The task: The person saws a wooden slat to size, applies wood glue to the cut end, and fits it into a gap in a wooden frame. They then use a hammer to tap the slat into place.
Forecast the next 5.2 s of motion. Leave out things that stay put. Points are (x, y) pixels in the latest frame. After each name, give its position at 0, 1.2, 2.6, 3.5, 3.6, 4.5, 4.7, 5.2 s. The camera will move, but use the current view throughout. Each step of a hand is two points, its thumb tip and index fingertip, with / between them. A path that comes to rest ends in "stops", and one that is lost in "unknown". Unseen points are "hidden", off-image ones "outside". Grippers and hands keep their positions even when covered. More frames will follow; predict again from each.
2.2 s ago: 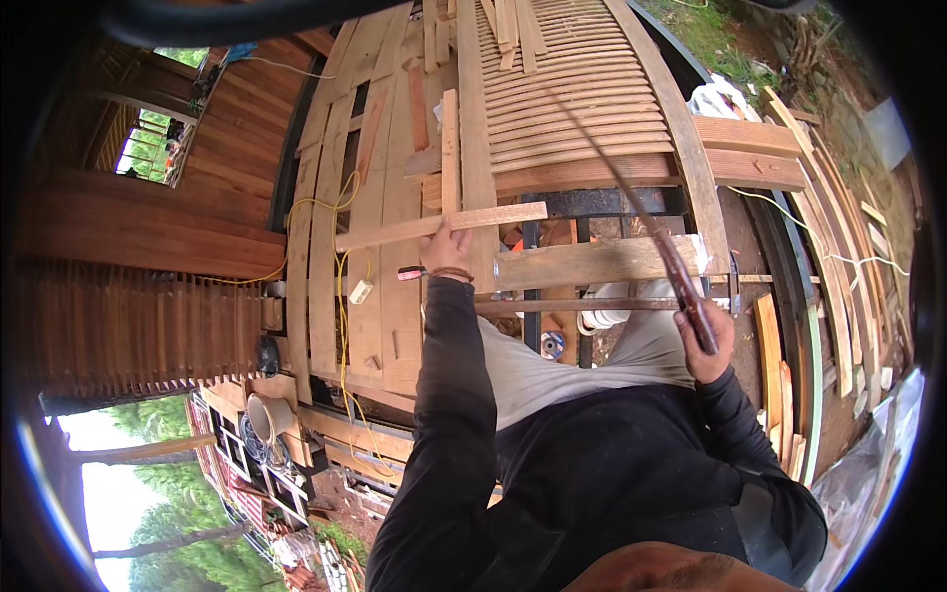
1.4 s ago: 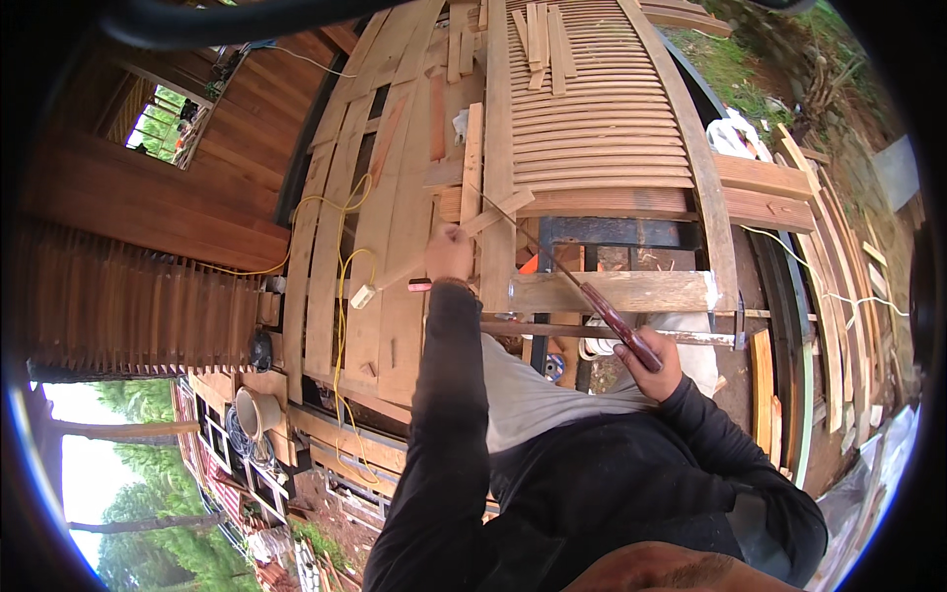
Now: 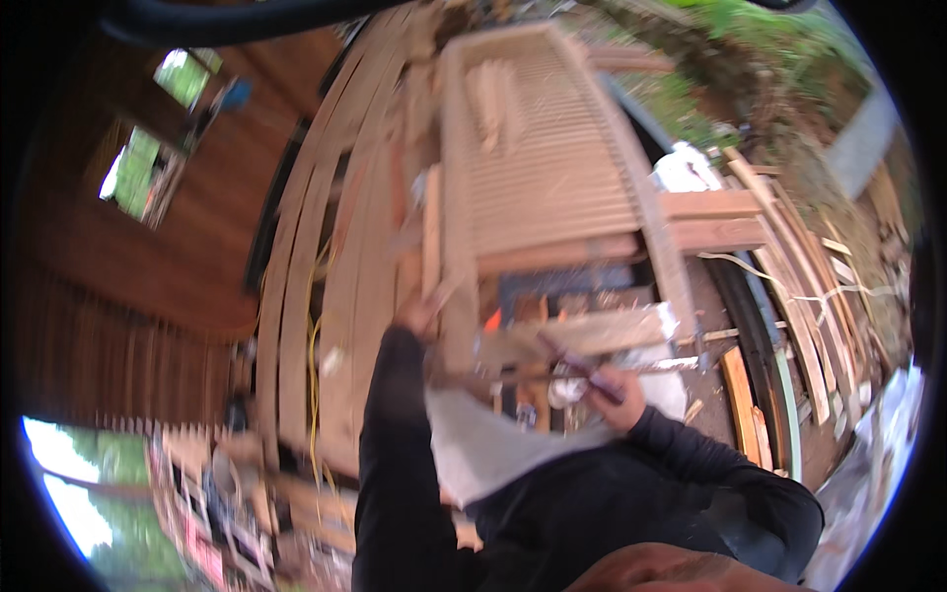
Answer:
hand saw with dark red handle: (542, 340) (528, 342) (529, 343) (513, 325) (510, 318) (515, 321) (514, 324) (510, 317)
thin wooden slat: (420, 314) (416, 321) (417, 317) (403, 338) stops
right hand: (582, 392)/(585, 390) (585, 413)/(593, 410) (583, 414)/(584, 408) (571, 387)/(579, 390) (570, 380)/(580, 385) (573, 383)/(589, 389) (572, 385)/(587, 391) (575, 381)/(583, 383)

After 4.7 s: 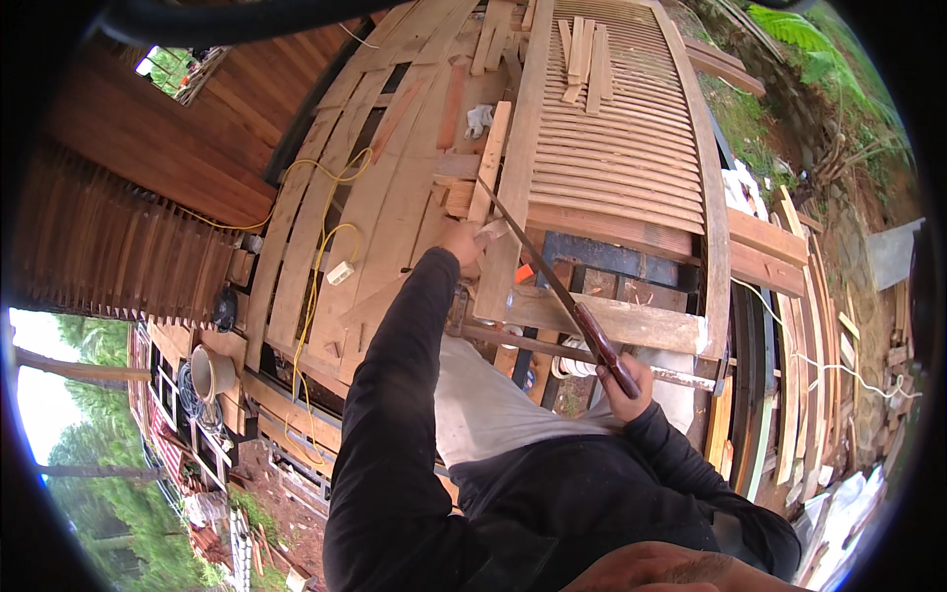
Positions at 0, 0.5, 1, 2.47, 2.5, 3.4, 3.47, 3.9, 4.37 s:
hand saw with dark red handle: (558, 287) (559, 279) (557, 277) (560, 280) (561, 279) (558, 266) (554, 273) (552, 270) (551, 257)
right hand: (598, 368)/(609, 379) (605, 366)/(611, 370) (601, 356)/(607, 362) (604, 358)/(609, 363) (603, 356)/(608, 360) (601, 353)/(607, 359) (598, 353)/(605, 359) (591, 339)/(599, 345) (594, 340)/(600, 343)

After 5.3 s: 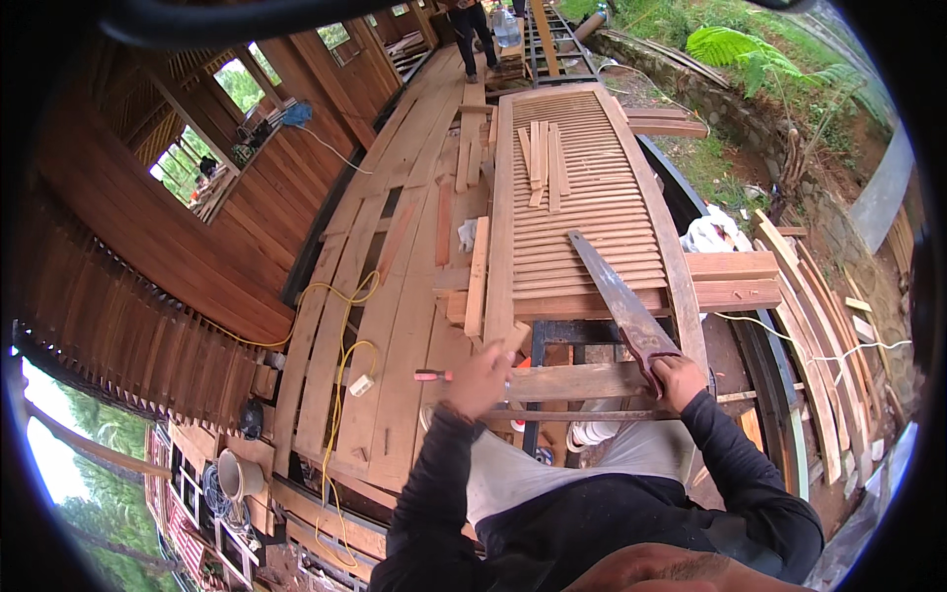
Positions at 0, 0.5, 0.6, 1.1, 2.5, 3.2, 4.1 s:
hand saw with dark red handle: (623, 305) (599, 358) (563, 407) (531, 393) (548, 385) (593, 322) (593, 322)
thin wooden slat: (476, 382) (460, 462) (455, 474) (444, 447) (446, 450) (517, 454) (566, 471)
left hand: (507, 353)/(509, 351) (502, 416)/(500, 428) (493, 425)/(492, 440) (490, 388)/(481, 399) (489, 398)/(476, 404) (543, 432)/(544, 442) (571, 475)/(568, 473)
right hand: (651, 383)/(656, 369) (641, 425)/(651, 426) (623, 456)/(634, 458) (583, 439)/(590, 439) (590, 436)/(599, 434) (615, 406)/(618, 396) (578, 442)/(568, 457)

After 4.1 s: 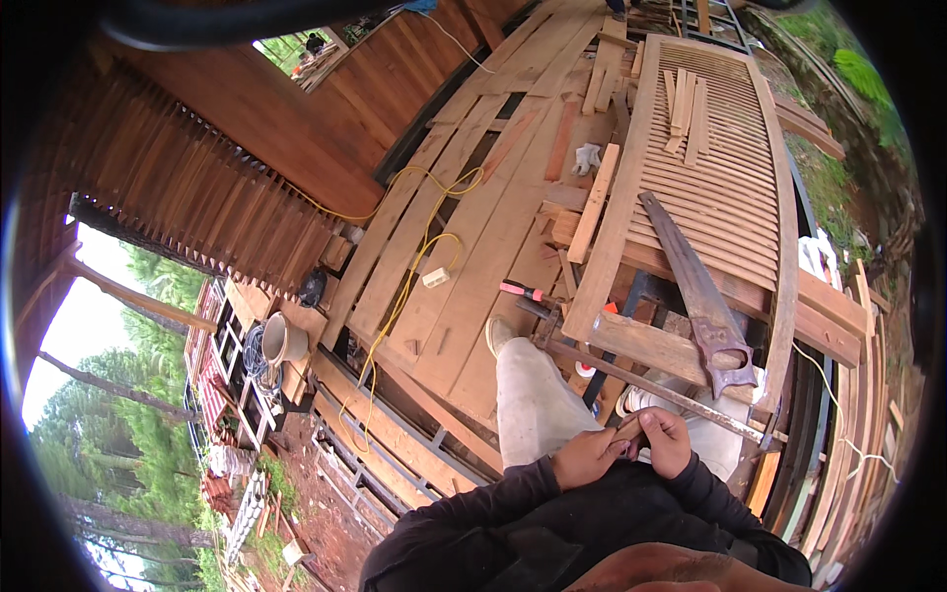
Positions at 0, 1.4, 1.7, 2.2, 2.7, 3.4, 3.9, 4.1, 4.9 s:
hand saw with dark red handle: (698, 289) (698, 289) (698, 289) (698, 291) (708, 285) (735, 256) stops
thin wooden slat: (618, 438) (597, 422) (576, 388) (538, 369) (537, 355) (658, 358) (696, 332) (690, 334) (685, 340)
left hand: (621, 444)/(617, 440) (622, 415)/(628, 419) (585, 316)/(603, 337) (528, 257)/(554, 264) (518, 243)/(534, 241) (604, 297)/(605, 284) (661, 344)/(663, 336) (670, 324)/(671, 312) (666, 327)/(657, 332)
right hand: (644, 414)/(627, 425) (650, 420)/(648, 412) (636, 407)/(646, 378) (714, 377)/(715, 354) (723, 367)/(720, 333) (742, 344)/(750, 313) (720, 350)/(715, 325) (705, 350)/(703, 331) (699, 345)/(699, 335)

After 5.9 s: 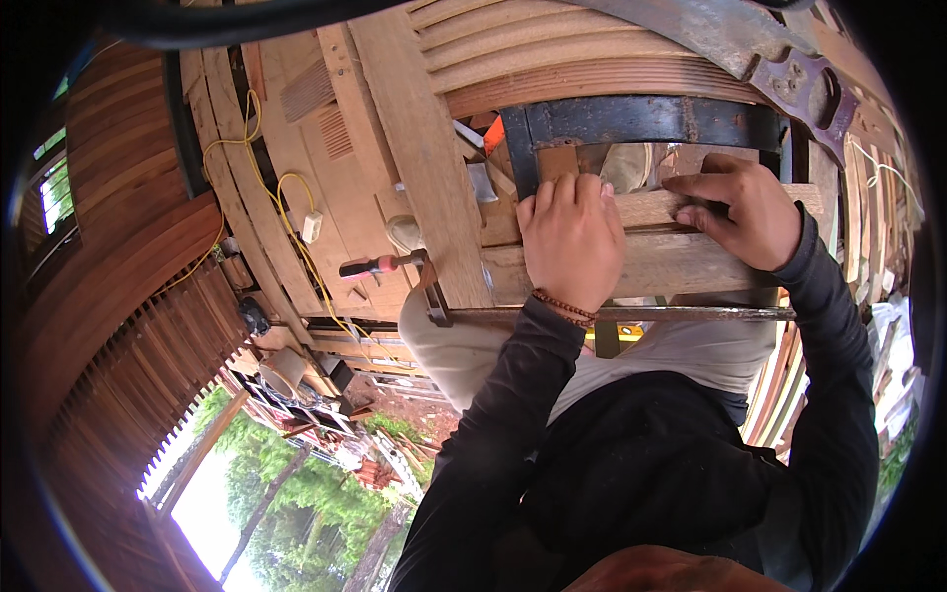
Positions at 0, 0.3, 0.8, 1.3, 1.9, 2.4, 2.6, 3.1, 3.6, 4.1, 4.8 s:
left hand: (605, 190)/(597, 194) (608, 202)/(597, 202) (612, 200)/(600, 204) (623, 210)/(606, 212) (623, 210)/(608, 204) (619, 210)/(607, 201) (618, 209)/(608, 200) (614, 209)/(606, 205) (613, 203)/(605, 196) (619, 205)/(612, 204) (627, 203)/(608, 218)
right hand: (687, 218)/(677, 188) (695, 226)/(679, 190) (692, 228)/(678, 193) (705, 246)/(683, 196) (706, 239)/(684, 191) (703, 227)/(679, 185) (700, 224)/(679, 183) (702, 243)/(674, 183) (701, 232)/(673, 172) (697, 248)/(676, 189) (688, 250)/(669, 198)

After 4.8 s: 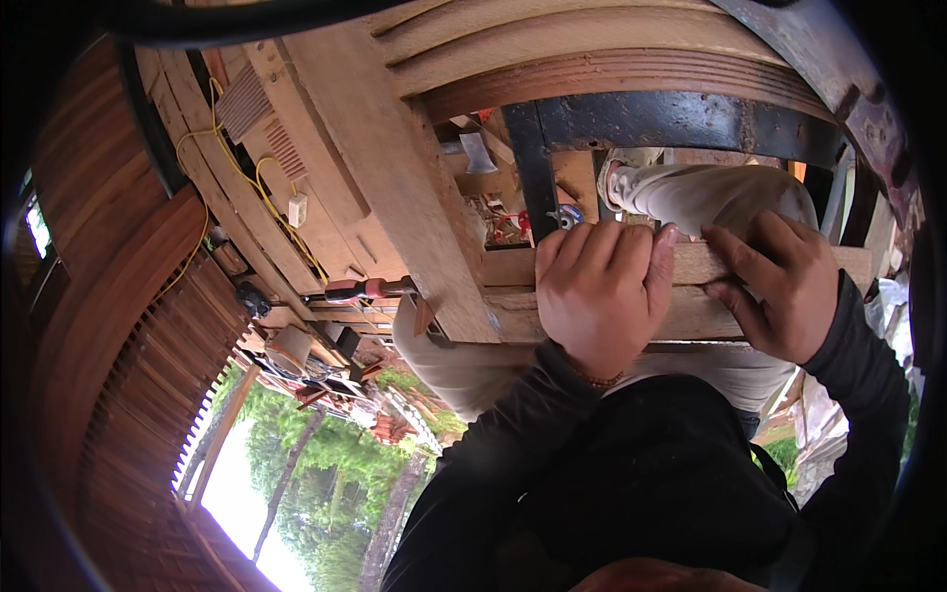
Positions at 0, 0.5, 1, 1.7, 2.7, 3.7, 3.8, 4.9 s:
hand saw with dark red handle: (814, 47) (814, 47) (814, 47) (828, 48) hidden (787, 527) (786, 531) (776, 565)
thin wooden slat: (684, 265) (703, 250) (680, 224) (691, 230) (690, 205) (671, 184) (674, 185) (666, 167)
left hand: (665, 234)/(641, 249) (639, 224)/(614, 235) (631, 209)/(611, 211) (753, 234)/(728, 219) (781, 197)/(752, 171) (831, 198)/(794, 169) (833, 199)/(795, 170) (841, 192)/(801, 163)
right hand: (728, 292)/(718, 234) (674, 273)/(694, 240) (836, 294)/(851, 266) unknown

